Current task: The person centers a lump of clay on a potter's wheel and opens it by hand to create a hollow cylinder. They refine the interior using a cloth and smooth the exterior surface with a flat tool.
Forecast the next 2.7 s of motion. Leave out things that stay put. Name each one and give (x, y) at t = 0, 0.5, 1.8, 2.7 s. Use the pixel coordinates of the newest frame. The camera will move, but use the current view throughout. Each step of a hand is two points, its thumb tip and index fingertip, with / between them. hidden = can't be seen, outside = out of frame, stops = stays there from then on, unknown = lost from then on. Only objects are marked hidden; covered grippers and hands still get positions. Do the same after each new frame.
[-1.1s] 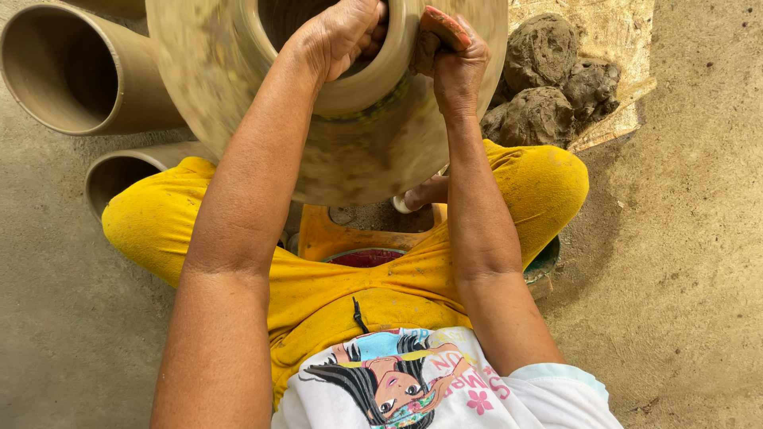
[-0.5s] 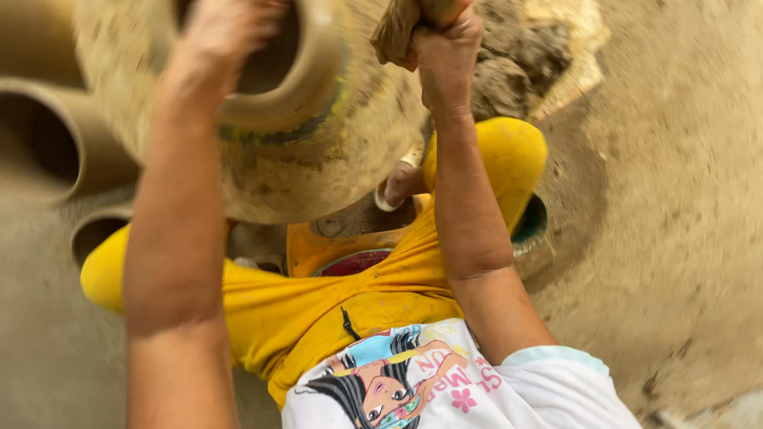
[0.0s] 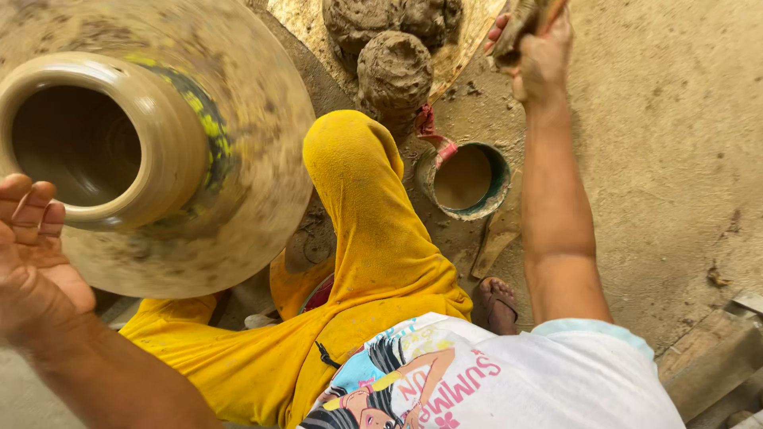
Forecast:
flat orange tool with muddy cloth: (525, 24) (499, 48) hidden outside
round potter's wheel: (149, 141) (149, 141) (149, 141) (100, 136)
left hand: outside/(9, 191) (43, 255)/(44, 233) (152, 240)/(143, 217) (111, 271)/(134, 251)
right hand: (519, 28)/outside (504, 87)/(498, 31) (468, 224)/(456, 200) outside

